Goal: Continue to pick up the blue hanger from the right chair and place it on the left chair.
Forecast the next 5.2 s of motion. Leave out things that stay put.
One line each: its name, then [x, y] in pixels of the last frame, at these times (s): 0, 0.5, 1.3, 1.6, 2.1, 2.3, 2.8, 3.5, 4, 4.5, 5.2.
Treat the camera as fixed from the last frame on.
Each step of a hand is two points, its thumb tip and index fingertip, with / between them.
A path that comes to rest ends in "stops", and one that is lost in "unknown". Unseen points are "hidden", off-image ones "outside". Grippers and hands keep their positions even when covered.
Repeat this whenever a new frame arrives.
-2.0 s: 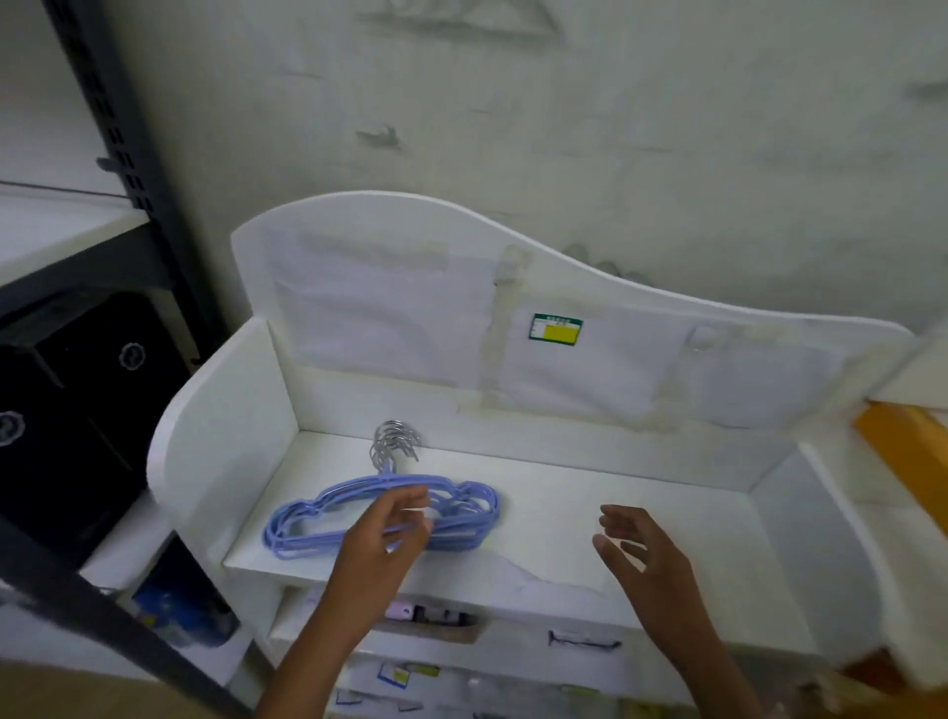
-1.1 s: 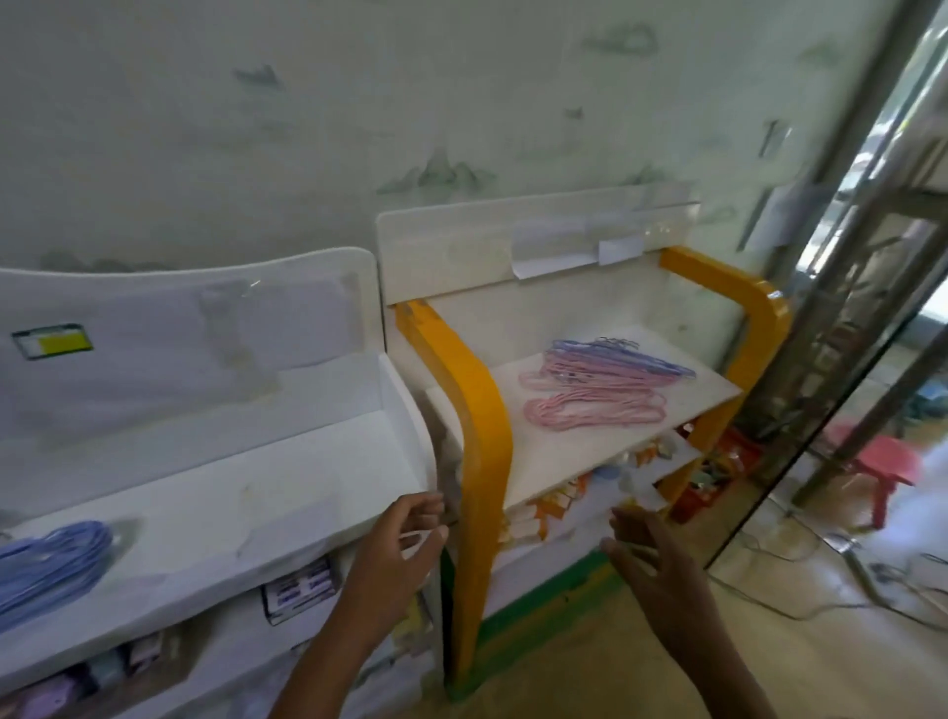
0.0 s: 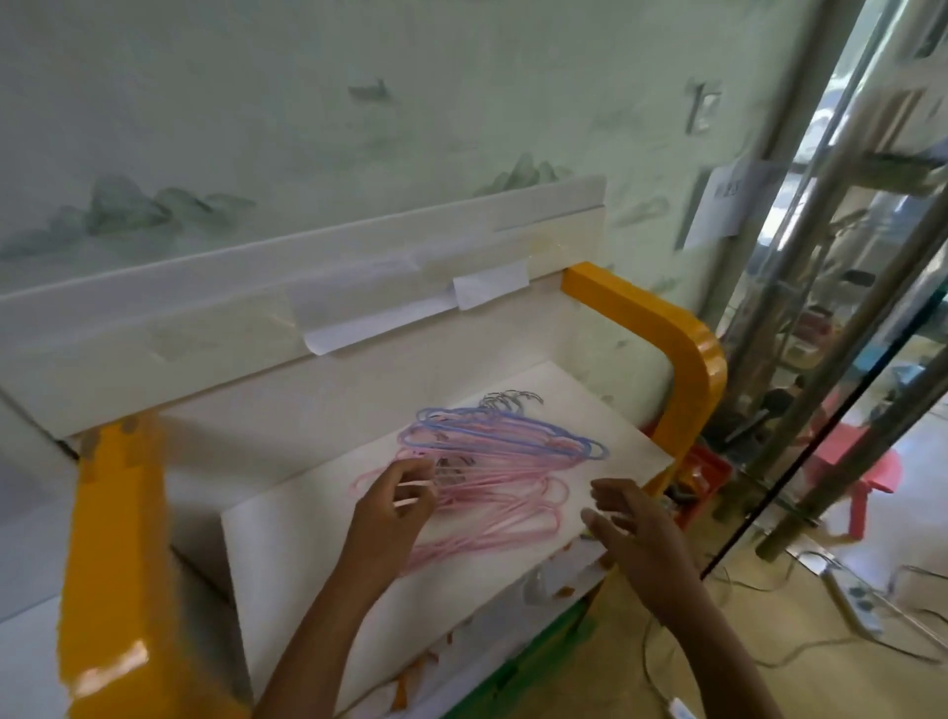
blue hanger: [507, 430] [507, 430] [507, 430] [506, 429] [520, 421] [517, 417] [468, 404] [465, 399] [474, 387] [491, 436] outside
blue hanger: hidden hidden hidden hidden [504, 431] [504, 431] [504, 431] [492, 433] [513, 418] [514, 463] [338, 686]
left hand: [428, 497]/[432, 473] [458, 468]/[455, 452] [435, 412]/[429, 410] [435, 406]/[430, 405] [447, 398]/[447, 402] [438, 395]/[443, 398] [382, 414]/[392, 413] [372, 415]/[383, 411] [374, 412]/[387, 407] [366, 499]/[379, 487] outside
right hand: [586, 516]/[590, 490] [594, 455]/[590, 435] [571, 432]/[574, 411] [574, 426]/[581, 410] [593, 409]/[595, 393] [603, 402]/[603, 390] [570, 442]/[578, 429] [563, 459]/[578, 441] [604, 406]/[591, 406] [612, 431]/[597, 430] [472, 551]/[452, 559]

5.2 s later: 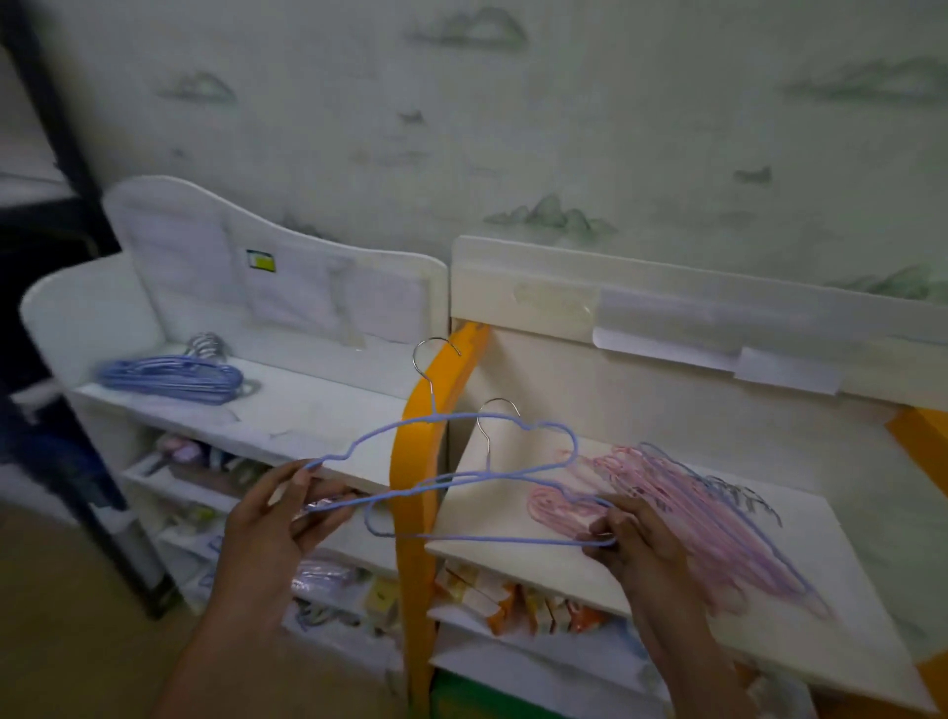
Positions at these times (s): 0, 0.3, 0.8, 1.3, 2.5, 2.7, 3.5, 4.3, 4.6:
blue hanger: [440, 454] [267, 442] [55, 430] outside [52, 305] [60, 307] [122, 335] hidden hidden
blue hanger: [489, 508] [351, 496] [193, 474] [130, 422] [134, 351] [152, 363] hidden hidden hidden
left hand: [304, 476]/[320, 466] [129, 481]/[148, 473] outside outside outside outside [61, 339]/[69, 339] [116, 366]/[121, 355] [121, 363]/[131, 365]
right hand: [612, 519]/[595, 509] [463, 495]/[461, 488] [297, 463]/[284, 458] [218, 403]/[207, 403] [187, 335]/[203, 345] [214, 356]/[217, 355] [219, 360]/[223, 351] [213, 369]/[227, 361] [222, 374]/[219, 374]

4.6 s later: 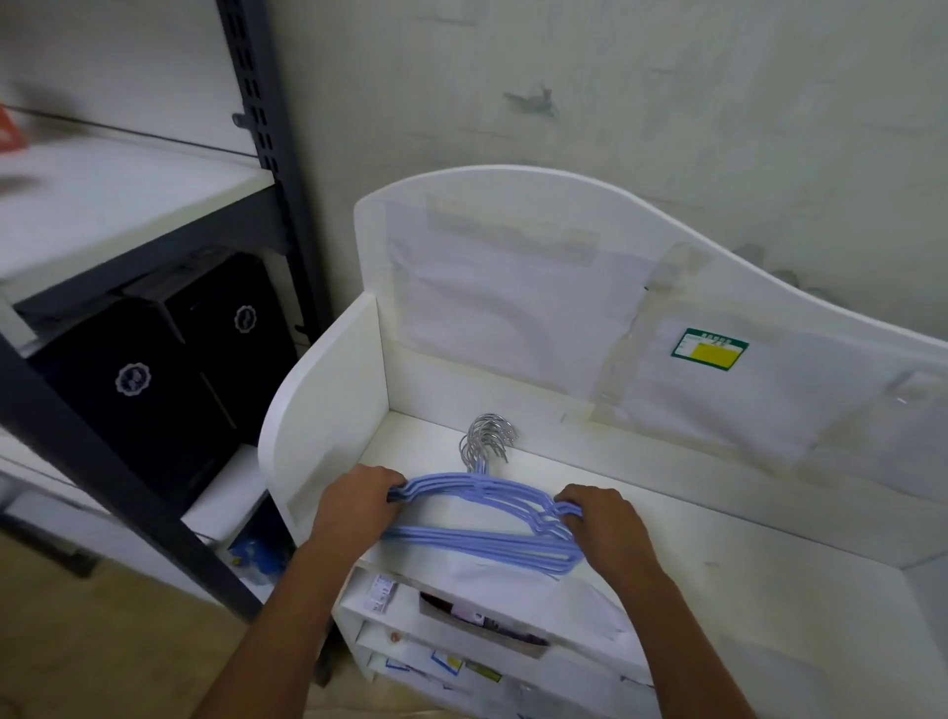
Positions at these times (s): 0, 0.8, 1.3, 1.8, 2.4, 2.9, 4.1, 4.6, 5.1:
left hand: [394, 495]/[402, 491] [390, 484]/[388, 488] [396, 492]/[400, 477] [384, 492]/[394, 487] [370, 485]/[383, 487] [392, 483]/[399, 478] [418, 483]/[412, 482] [378, 492]/[387, 481] [355, 483]/[356, 473]
right hand: [569, 519]/[560, 515] [570, 525]/[557, 522] [530, 526]/[542, 519] [550, 531]/[545, 528] [535, 529]/[550, 531] [539, 538]/[547, 532] [518, 508]/[535, 529] [524, 523]/[549, 546] [578, 558]/[580, 549]

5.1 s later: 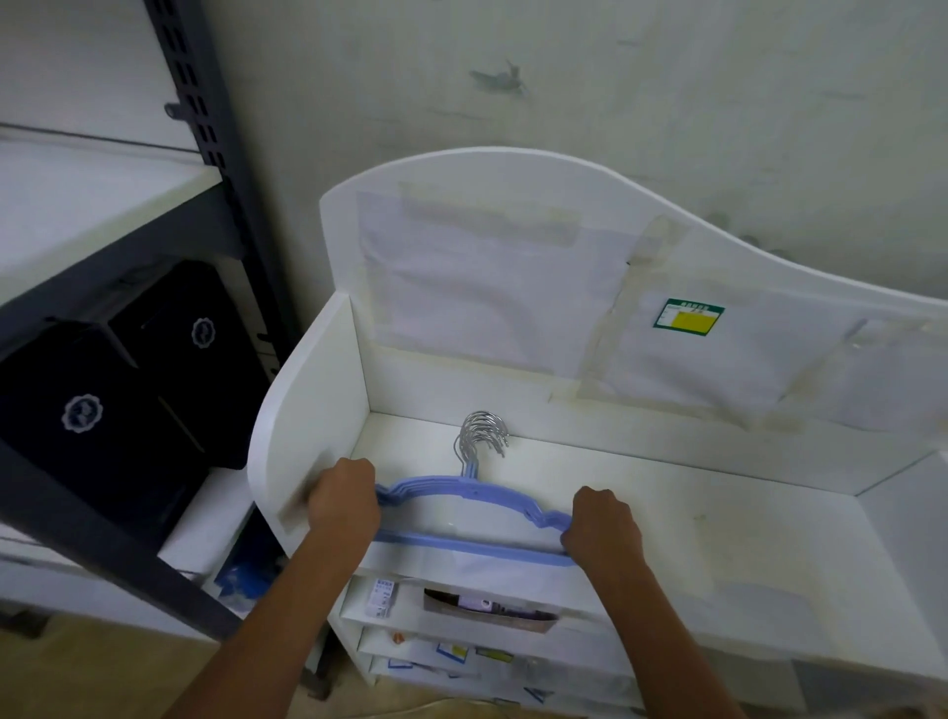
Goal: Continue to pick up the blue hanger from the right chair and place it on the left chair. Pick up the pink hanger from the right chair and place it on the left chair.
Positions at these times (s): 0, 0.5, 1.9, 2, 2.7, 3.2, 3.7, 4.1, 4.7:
left hand: [348, 491]/[346, 480] [344, 502]/[347, 491] [350, 496]/[360, 482] [350, 492]/[364, 478] [363, 489]/[376, 489] [376, 498]/[395, 481] [611, 580]/[611, 544] outside outside
right hand: [581, 531]/[582, 522] [577, 530]/[577, 517] [573, 517]/[576, 517] [568, 518]/[570, 517] [564, 518]/[551, 512] [540, 528]/[548, 526] [775, 640]/[785, 602] outside outside

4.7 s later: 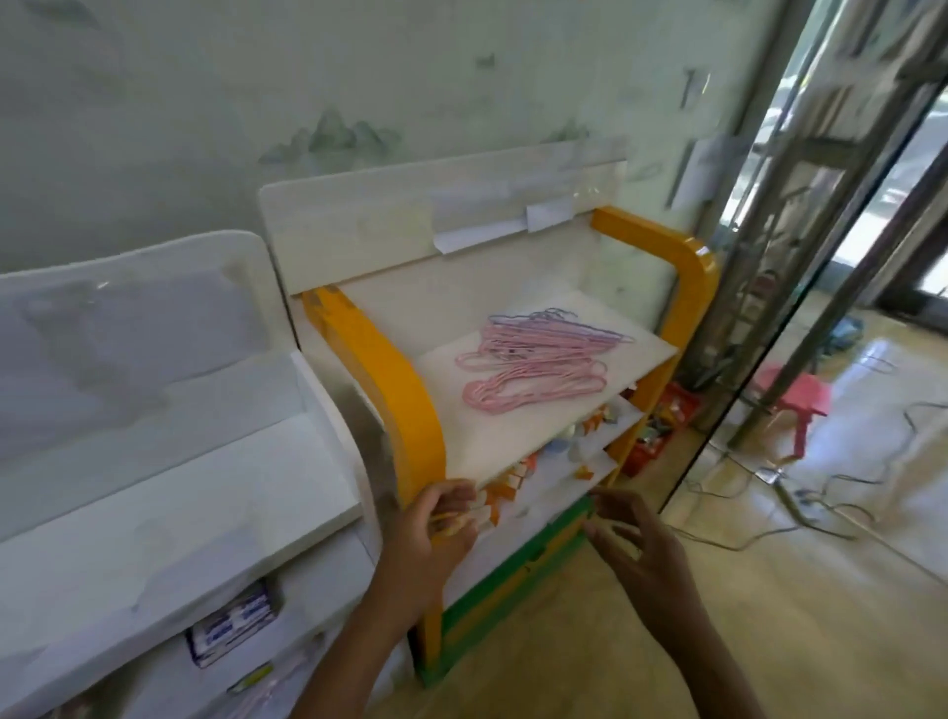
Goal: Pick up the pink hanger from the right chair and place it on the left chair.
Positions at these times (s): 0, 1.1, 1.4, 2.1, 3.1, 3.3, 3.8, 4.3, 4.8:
blue hanger: [555, 325] [555, 325] [555, 325] [555, 325] [551, 304] [549, 300] [551, 283] [575, 275] [607, 318]
pink hanger: hidden hidden hidden hidden [584, 329] [584, 329] [584, 310] [612, 293] [632, 333]
left hand: [484, 514]/[475, 486] [612, 336]/[610, 314] [574, 335]/[569, 319] [498, 310]/[488, 307] [489, 320]/[497, 313] [490, 328]/[497, 319] [490, 311]/[497, 301] [508, 311]/[513, 301] [544, 399]/[539, 385]
right hand: [581, 525]/[591, 496] [677, 325]/[675, 310] [643, 324]/[637, 311] [593, 315]/[593, 303] [622, 302]/[619, 292] [625, 325]/[621, 321] [631, 316]/[628, 312] [656, 289]/[647, 289] [658, 312]/[649, 316]

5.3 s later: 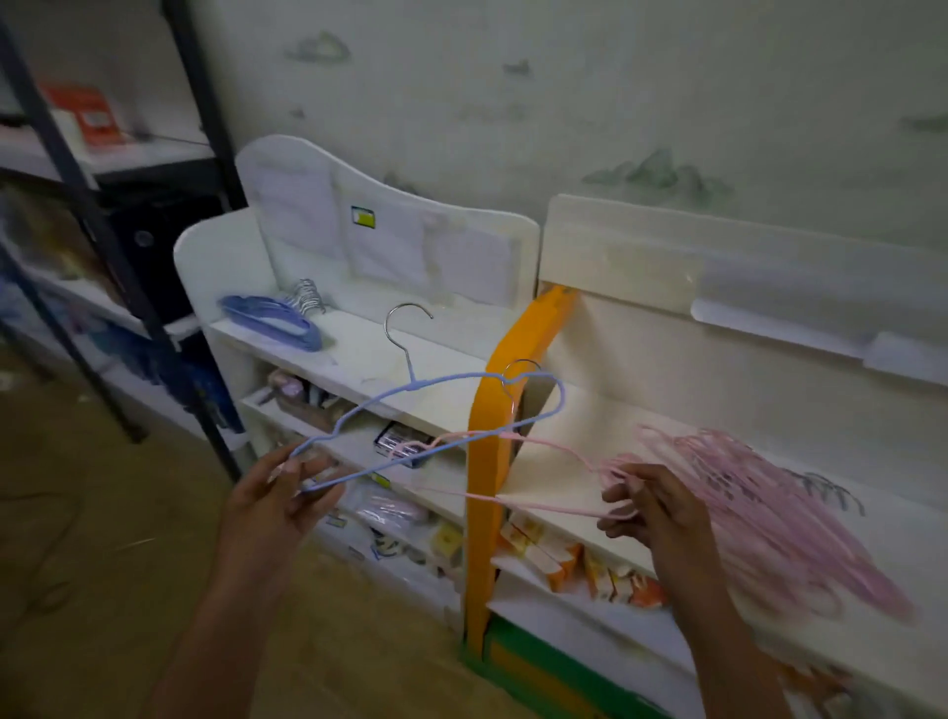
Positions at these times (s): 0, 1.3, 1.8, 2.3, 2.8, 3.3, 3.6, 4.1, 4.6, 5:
blue hanger: [424, 420] [299, 300] [347, 307] [363, 311] [338, 296] [257, 290] [242, 287] [262, 304] hidden hidden
pink hanger: [507, 468] [390, 365] [402, 382] [405, 389] [414, 393] stops
left hand: [293, 463]/[313, 446] [205, 321]/[218, 314] [272, 311]/[281, 307] [299, 306]/[308, 303] [275, 296]/[285, 294] [187, 287]/[200, 283] [185, 274]/[197, 273] [216, 286]/[225, 285] [230, 302]/[239, 293] [230, 296]/[251, 296]
right hand: [633, 483]/[616, 478] [440, 360]/[431, 360] [448, 378]/[446, 377] [446, 385]/[453, 381] [406, 346]/[409, 337] [343, 323]/[343, 315] [327, 309]/[327, 303] [310, 313]/[314, 306] [301, 323]/[300, 317] [301, 318]/[306, 319]

